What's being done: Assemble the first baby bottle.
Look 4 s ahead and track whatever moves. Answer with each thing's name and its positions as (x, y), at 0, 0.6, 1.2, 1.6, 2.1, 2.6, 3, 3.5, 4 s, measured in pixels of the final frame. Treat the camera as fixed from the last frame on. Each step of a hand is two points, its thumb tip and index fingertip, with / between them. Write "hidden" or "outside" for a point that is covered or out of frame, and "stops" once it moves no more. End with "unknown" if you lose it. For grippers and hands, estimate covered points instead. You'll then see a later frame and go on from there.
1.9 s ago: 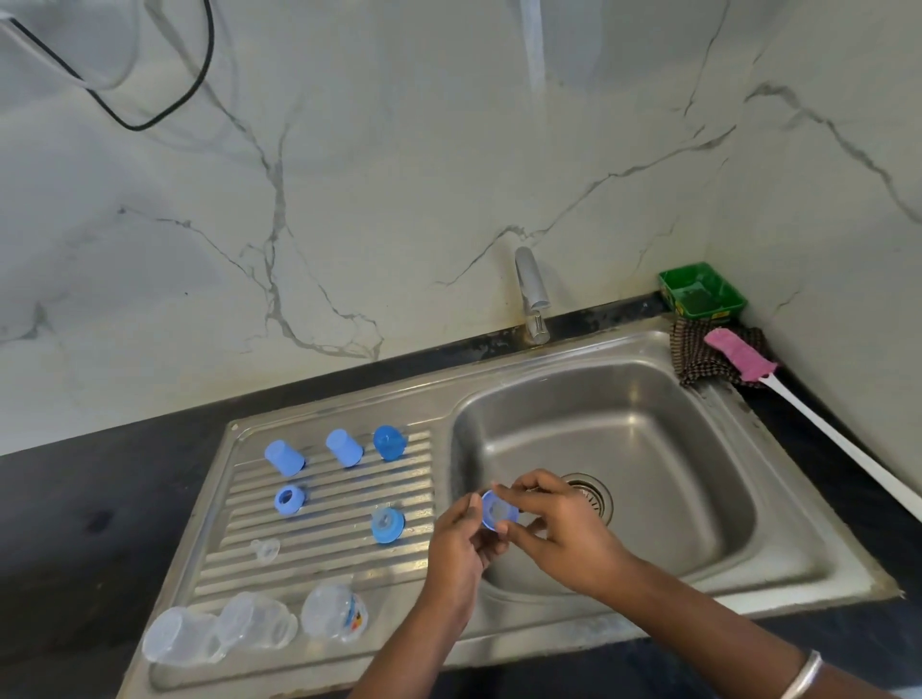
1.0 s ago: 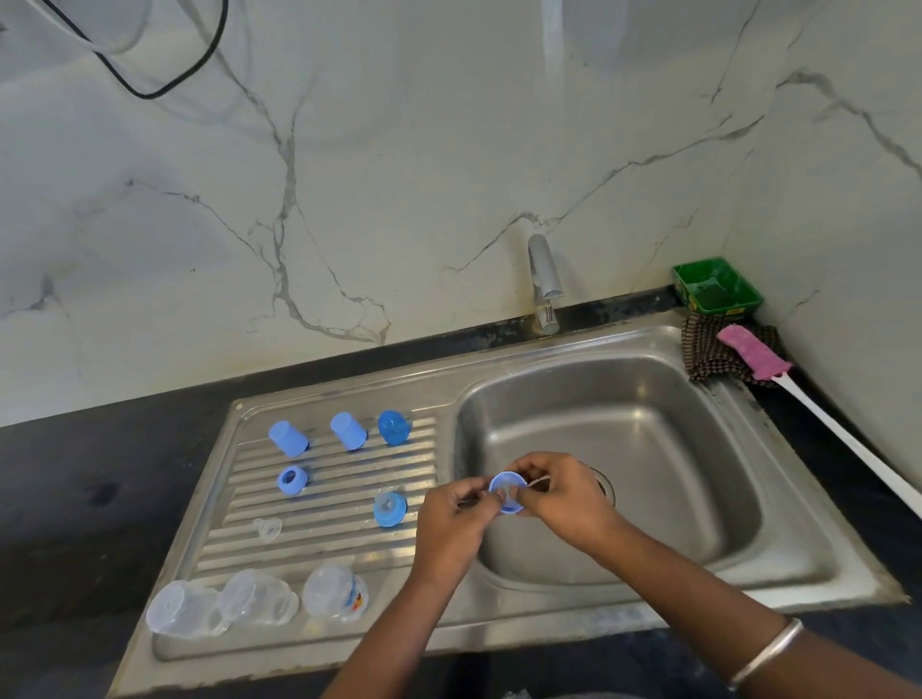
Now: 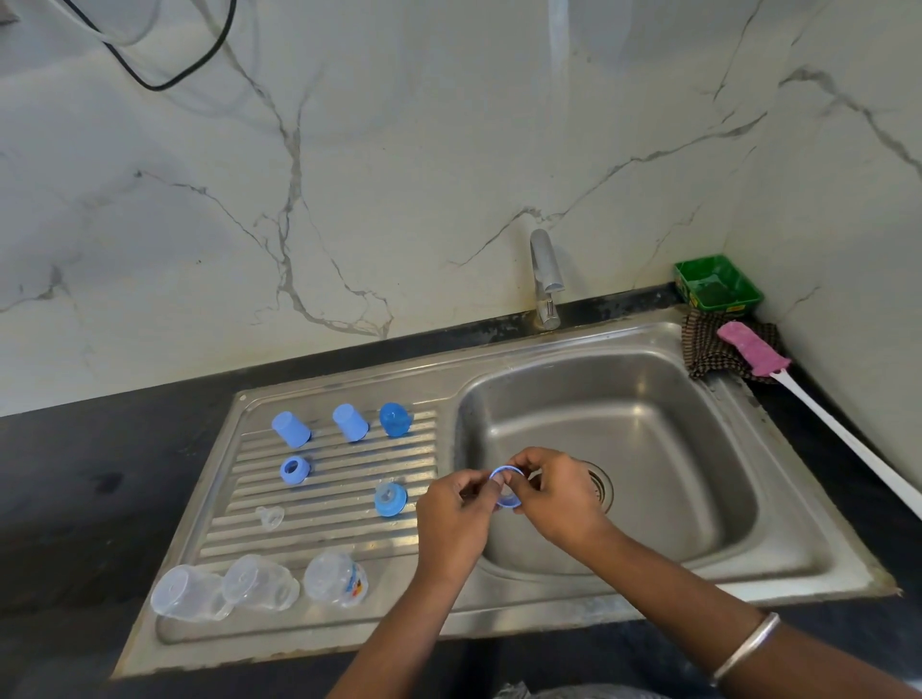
periwinkle collar with clear nipple: (507, 486) (503, 487) (503, 477) (510, 489) (505, 490) (496, 491) (482, 486) (436, 481) (316, 475)
left hand: (499, 475)/(503, 479) (496, 472)/(500, 478) (502, 477)/(497, 482) (510, 486)/(504, 495) (502, 482)/(504, 489) (502, 491)/(503, 491) (477, 475)/(485, 486) (431, 472)/(438, 475) (317, 462)/(324, 462)
right hand: (506, 474)/(504, 479) (507, 480)/(500, 478) (505, 490)/(507, 473) (511, 499)/(512, 482) (502, 478)/(507, 479) (501, 484)/(501, 483) (483, 483)/(483, 481) (441, 486)/(439, 475) (315, 468)/(316, 470)

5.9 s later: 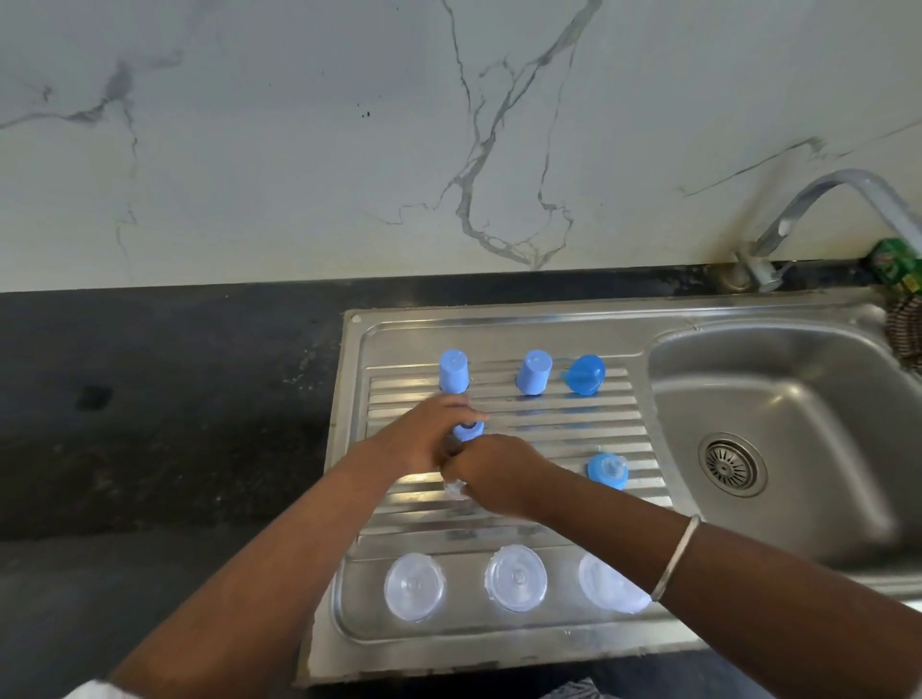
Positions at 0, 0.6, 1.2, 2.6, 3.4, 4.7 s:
periwinkle bottle collar: (467, 429) (532, 407) (684, 438) (817, 471) (825, 482) (812, 495)
clear silicone nipple: (455, 489) (659, 441) (784, 484) hidden (842, 487) (828, 498)
left hand: (465, 437)/(484, 413) (558, 420)/(529, 427) (701, 429)/(690, 434) (851, 504)/(835, 453) (830, 469)/(845, 466) (827, 483)/(817, 470)
right hand: (470, 476)/(459, 479) (641, 464)/(642, 443) (768, 472)/(779, 466) (833, 474)/(834, 490) (844, 474)/(848, 470) (828, 495)/(835, 489)

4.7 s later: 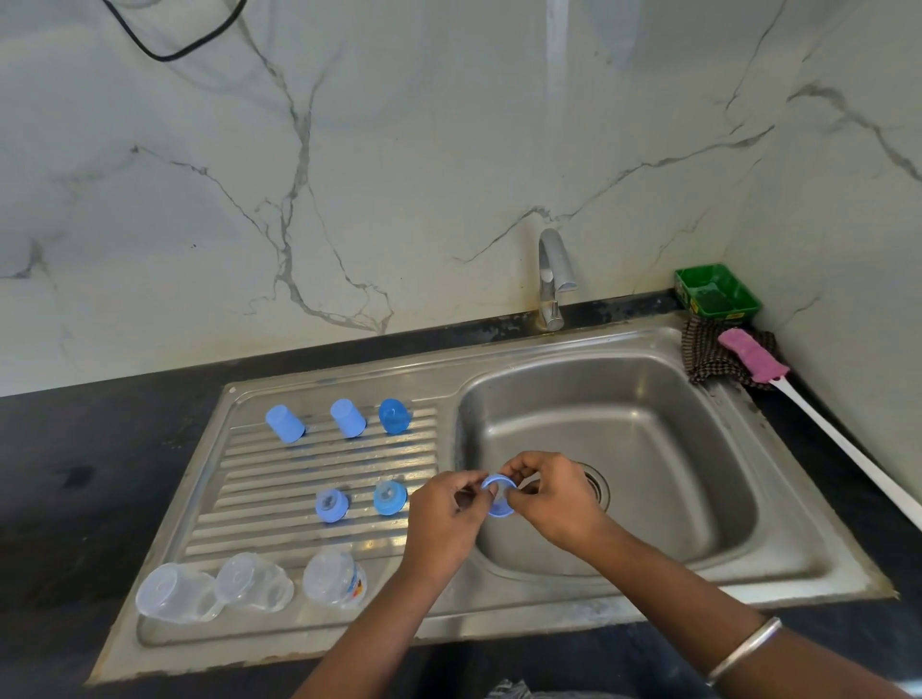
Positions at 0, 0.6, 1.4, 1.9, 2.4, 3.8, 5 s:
periwinkle bottle collar: (498, 496) (492, 500) (490, 510) (490, 504) (486, 500) (447, 491) (269, 511)
clear silicone nipple: (498, 496) (492, 501) (490, 510) (490, 506) (486, 502) (446, 492) (264, 507)
left hand: (493, 482)/(495, 473) (495, 497)/(484, 496) (486, 507)/(485, 508) (484, 498)/(488, 498) (477, 493)/(481, 501) (443, 494)/(445, 493) (221, 475)/(241, 465)
right hand: (504, 494)/(500, 487) (494, 511)/(496, 492) (486, 524)/(493, 503) (486, 494)/(491, 492) (489, 493)/(485, 494) (456, 490)/(444, 486) (271, 509)/(263, 492)

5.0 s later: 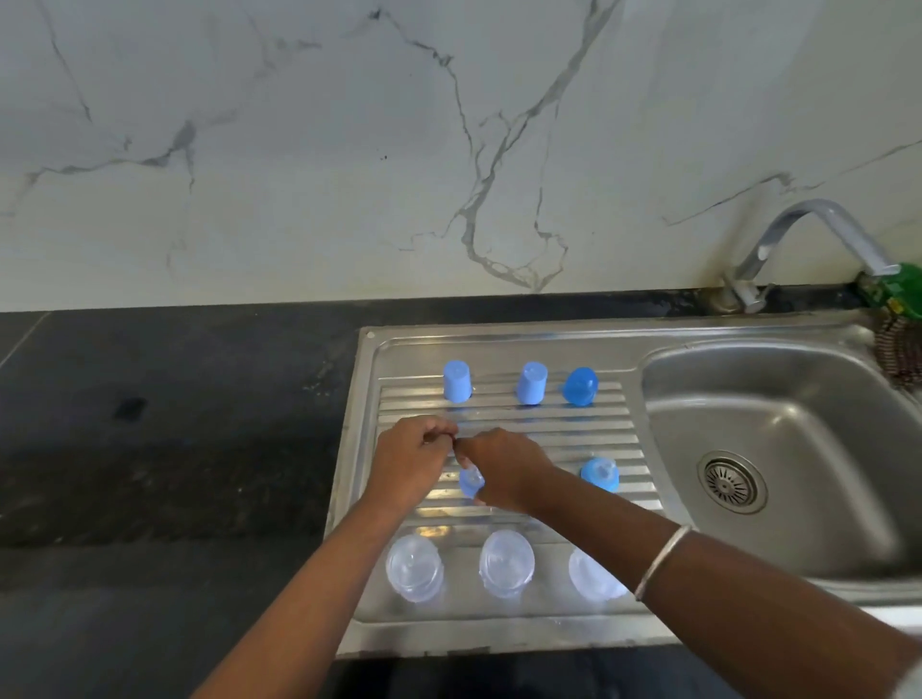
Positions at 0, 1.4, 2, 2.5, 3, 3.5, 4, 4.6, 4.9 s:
clear baby bottle with colorful print: (595, 575) (691, 484) (674, 503) (650, 536) (632, 555) (615, 561) (612, 561) stops
bright blue collar with nipple: (599, 474) (599, 474) (599, 474) (599, 474) (606, 477) (640, 543) (633, 549) stops
left hand: (442, 438)/(460, 428) (612, 432)/(620, 450) (694, 478)/(670, 470) (687, 549)/(646, 509) (673, 579)/(640, 528) (656, 587)/(627, 528) (655, 589)/(618, 524) (647, 581)/(613, 523) (637, 580)/(610, 522)
right hand: (479, 479)/(463, 459) (723, 468)/(695, 479) (703, 499)/(695, 502) (631, 486)/(616, 436) (606, 491)/(589, 453) (650, 557)/(615, 524) (645, 564)/(599, 535) (628, 564)/(622, 531) (633, 575)/(614, 527)

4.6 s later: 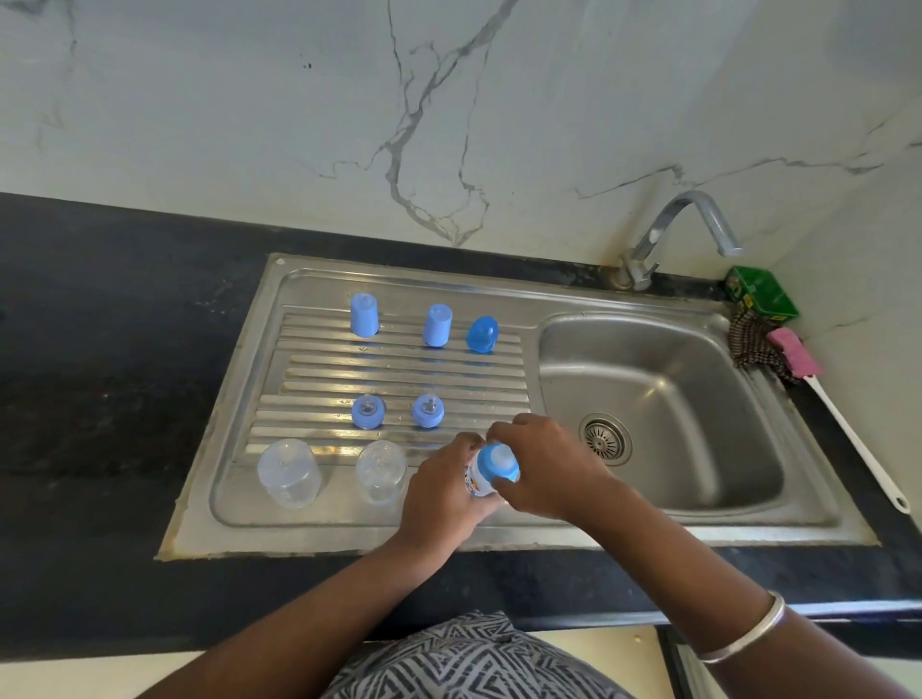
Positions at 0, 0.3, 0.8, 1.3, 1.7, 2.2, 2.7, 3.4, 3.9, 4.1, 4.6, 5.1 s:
translucent blue dome cap: (483, 334) (483, 334) (483, 334) (483, 334) (483, 334) (483, 334) (478, 349) (520, 428) (501, 464) (500, 460) stops
right hand: (491, 475)/(491, 449) (493, 484)/(485, 445) (476, 463)/(512, 450) (481, 467)/(510, 454) (476, 466)/(510, 453) (490, 354)/(502, 318) (481, 354)/(474, 333) (526, 446)/(505, 404) (507, 472)/(480, 442) (502, 467)/(482, 437) (481, 459)/(513, 450) (479, 457)/(510, 449)

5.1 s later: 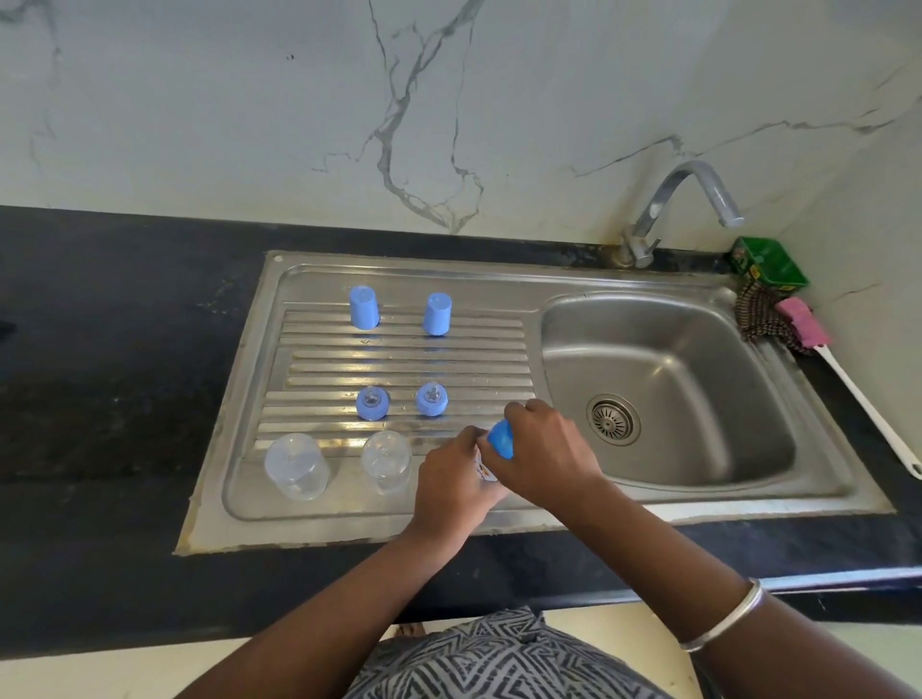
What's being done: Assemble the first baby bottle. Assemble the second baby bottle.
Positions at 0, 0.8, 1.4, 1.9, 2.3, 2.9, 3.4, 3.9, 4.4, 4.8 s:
clear baby bottle with colorful print: (488, 464) (489, 466) (521, 413) (501, 306) (479, 282) stops
bright blue collar with nipple: hidden hidden (515, 395) (510, 288) (483, 265) stops
translucent blue dome cap: (501, 440) (509, 438) (510, 377) (513, 273) (483, 251) stops
plain clear baby bottle: (386, 461) (386, 461) (386, 461) (386, 461) (386, 461) (386, 461) (427, 376) (402, 454) (421, 429) (413, 449)
left hand: (511, 472)/(494, 448) (519, 474)/(498, 442) (547, 411)/(508, 392) (528, 455)/(501, 418) (517, 461)/(489, 443) (518, 464)/(492, 440) (427, 375)/(421, 366) (356, 410)/(351, 406) (433, 398)/(429, 415) (446, 457)/(404, 424)
right hand: (483, 443)/(513, 434) (484, 440)/(524, 438) (520, 434)/(505, 381) (499, 318)/(509, 282) (477, 290)/(485, 259) (497, 300)/(506, 274) (459, 387)/(436, 365) (387, 474)/(399, 427) (437, 453)/(452, 437) (451, 413)/(453, 367)

